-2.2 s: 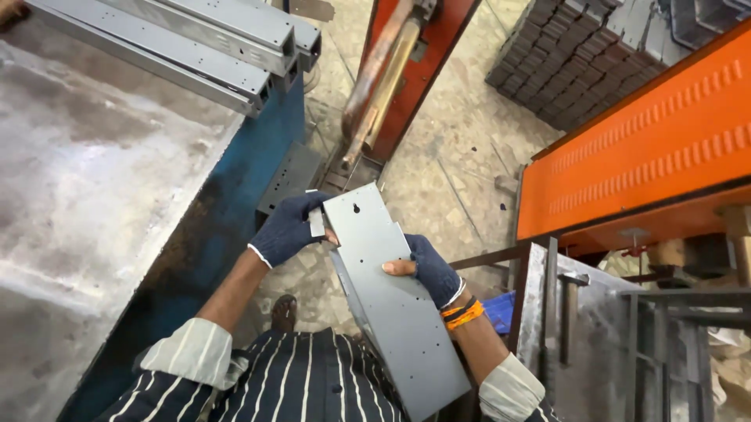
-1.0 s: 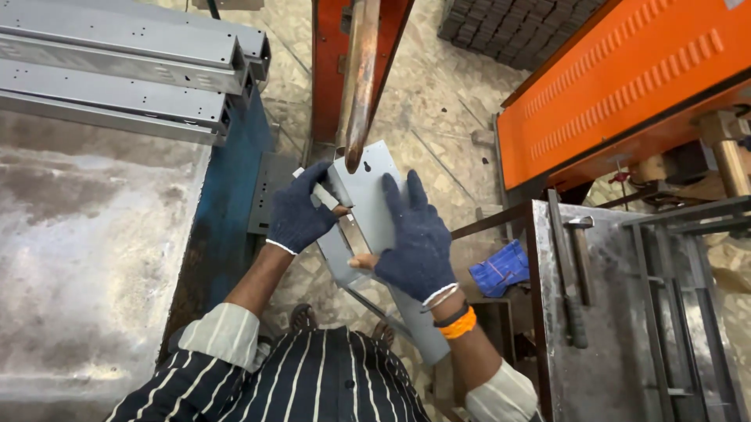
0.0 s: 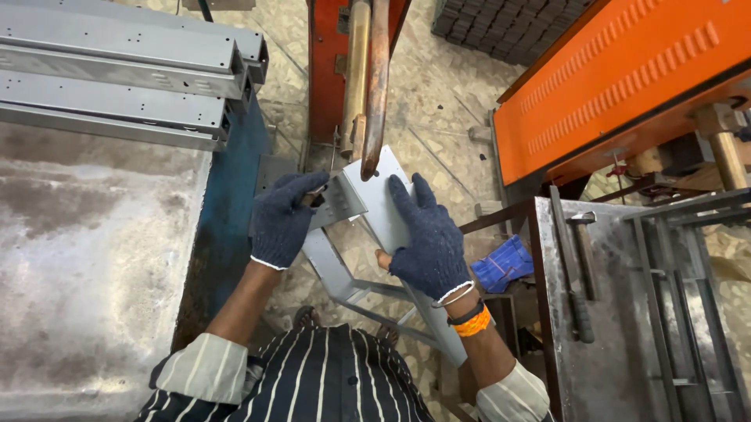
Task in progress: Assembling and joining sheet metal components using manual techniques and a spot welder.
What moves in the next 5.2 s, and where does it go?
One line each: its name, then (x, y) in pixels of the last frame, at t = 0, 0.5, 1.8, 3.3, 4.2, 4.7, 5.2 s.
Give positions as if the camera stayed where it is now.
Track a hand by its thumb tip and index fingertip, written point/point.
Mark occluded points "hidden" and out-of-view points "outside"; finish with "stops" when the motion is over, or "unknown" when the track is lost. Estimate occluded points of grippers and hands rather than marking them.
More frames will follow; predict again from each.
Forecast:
gray sheet metal frame: (380, 263) (381, 262) (381, 260) (392, 259) (411, 257) stops
small flat metal strip: (319, 190) (329, 180) (348, 172) (337, 169) (343, 174) (344, 174) hidden
left hand: (316, 192)/(321, 173) (317, 191)/(330, 164) (358, 179)/(359, 152) (343, 170)/(350, 154) (347, 172)/(352, 160) (349, 172)/(357, 160) (354, 175)/(355, 160)
right hand: (382, 257)/(395, 177) (385, 259)/(393, 179) (383, 260)/(396, 176) (384, 251)/(392, 182) (391, 252)/(394, 193) stops

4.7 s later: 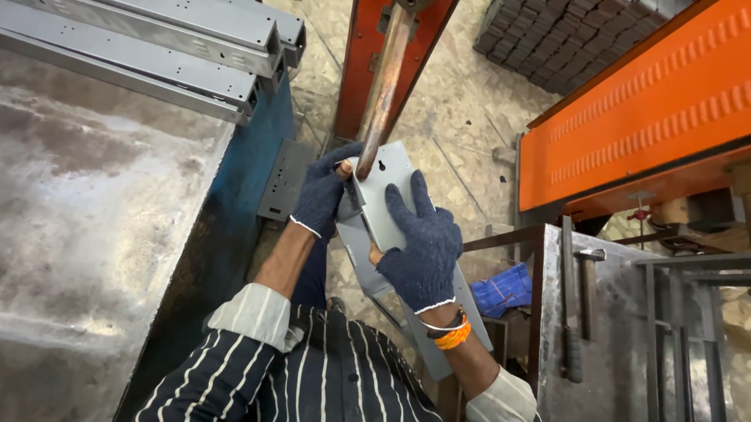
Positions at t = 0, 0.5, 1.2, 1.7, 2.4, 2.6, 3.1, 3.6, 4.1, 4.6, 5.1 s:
gray sheet metal frame: (397, 260) (398, 263) (400, 268) (398, 266) (400, 262) (397, 261) (398, 241) (399, 235) (425, 229) (435, 219) (433, 225)
left hand: (351, 162)/(364, 153) (355, 166)/(361, 153) (373, 191)/(360, 157) (375, 181)/(357, 153) (373, 187)/(359, 153) (372, 185)/(361, 154) (382, 170)/(357, 134) (382, 169)/(357, 125) (387, 198)/(349, 148) (391, 198)/(348, 152) (391, 200)/(352, 155)
right hand: (378, 249)/(388, 191) (374, 250)/(391, 190) (377, 259)/(397, 186) (373, 241)/(390, 168) (375, 240)/(389, 168) (378, 234)/(391, 165) (371, 215)/(388, 143) (372, 211)/(387, 141) (398, 221)/(385, 150) (396, 223)/(381, 156) (396, 220)/(382, 156)

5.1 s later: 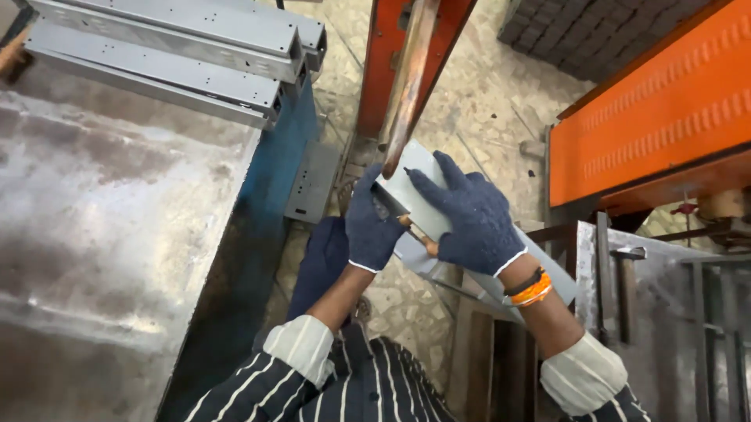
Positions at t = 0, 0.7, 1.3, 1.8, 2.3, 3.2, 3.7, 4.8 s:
gray sheet metal frame: (462, 240) (428, 272) (445, 287) (446, 309) (451, 301) (411, 292) (378, 284) (382, 302)
small flat metal strip: hidden hidden hidden hidden hidden hidden (459, 243) (378, 219)
left hand: (417, 214)/(376, 170) (407, 225)/(396, 171) (408, 255)/(394, 196) (363, 242)/(375, 221) (329, 217)/(329, 217) (397, 226)/(390, 229) (439, 261)/(433, 258) (363, 230)/(365, 246)
right hand: (423, 237)/(408, 174) (410, 251)/(427, 181) (410, 263)/(449, 197) (400, 281)/(427, 219) (458, 312)/(515, 240) (576, 337)/(599, 252) (415, 295)/(418, 280) (451, 320)/(457, 305)

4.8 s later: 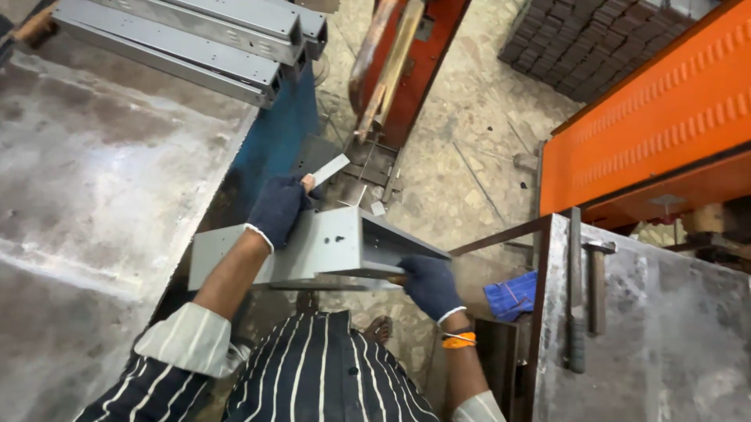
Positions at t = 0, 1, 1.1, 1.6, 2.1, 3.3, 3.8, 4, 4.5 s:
gray sheet metal frame: (329, 252) (248, 224) (258, 218) (285, 185) (293, 185) (277, 189) (281, 199) stops
small flat metal strip: (327, 170) (264, 127) (275, 127) (293, 86) (286, 86) (362, 177) (372, 137) (365, 132) hidden
left hand: (312, 178)/(315, 197) (247, 140)/(260, 158) (260, 137)/(269, 155) (278, 99)/(282, 120) (277, 101)/(274, 121) (299, 155)/(291, 105) (307, 141)/(303, 114) (309, 141)/(305, 118) (313, 139)/(304, 110)
right hand: (396, 276)/(403, 264) (313, 218)/(343, 165) (310, 217)/(348, 156) (327, 171)/(361, 110) (333, 164)/(364, 108) (343, 176)/(344, 173) (379, 163)/(375, 133) (374, 132)/(370, 120) (370, 116)/(357, 115)

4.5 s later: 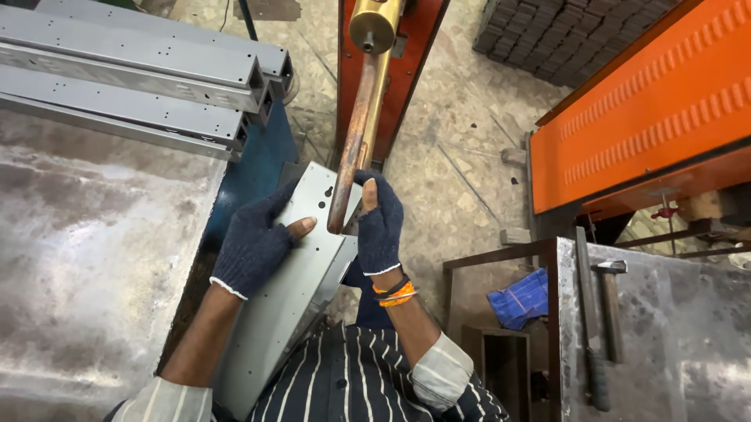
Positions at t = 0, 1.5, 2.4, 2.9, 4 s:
small flat metal strip: hidden hidden (370, 215) (368, 223) (369, 234)
left hand: (313, 221)/(298, 183) (314, 218)/(306, 180) (312, 235)/(303, 200) (316, 235)/(305, 202) (320, 230)/(310, 195)
right hand: (373, 182)/(356, 178) (342, 226)/(364, 185) (361, 232)/(362, 199) (365, 214)/(366, 203) (336, 239)/(369, 199)

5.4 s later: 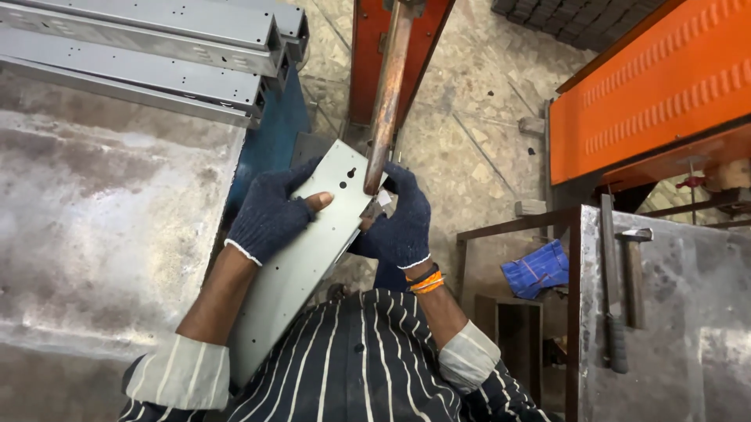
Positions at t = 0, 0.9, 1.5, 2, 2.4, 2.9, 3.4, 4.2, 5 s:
gray sheet metal frame: (300, 260) (305, 228) (268, 202) (280, 239) (285, 277) (297, 298) (368, 313) (478, 344) outside
small flat metal strip: (384, 198) hidden hidden hidden (393, 218) (416, 224) (457, 264) (567, 251) (608, 257)
left hand: (328, 198)/(323, 160) (336, 168)/(326, 144) (349, 159)/(325, 148) (342, 155)/(328, 166) (322, 187)/(313, 201) (332, 208)/(332, 210) (440, 270)/(442, 260) (562, 267)/(546, 269) (611, 266)/(605, 270)
right hand: (353, 212)/(386, 169) (365, 209)/(391, 161) (357, 227)/(390, 178) (390, 211)/(402, 177) (402, 214)/(393, 194) (428, 237)/(427, 228) (478, 294)/(469, 263) (498, 399)/(519, 410) outside

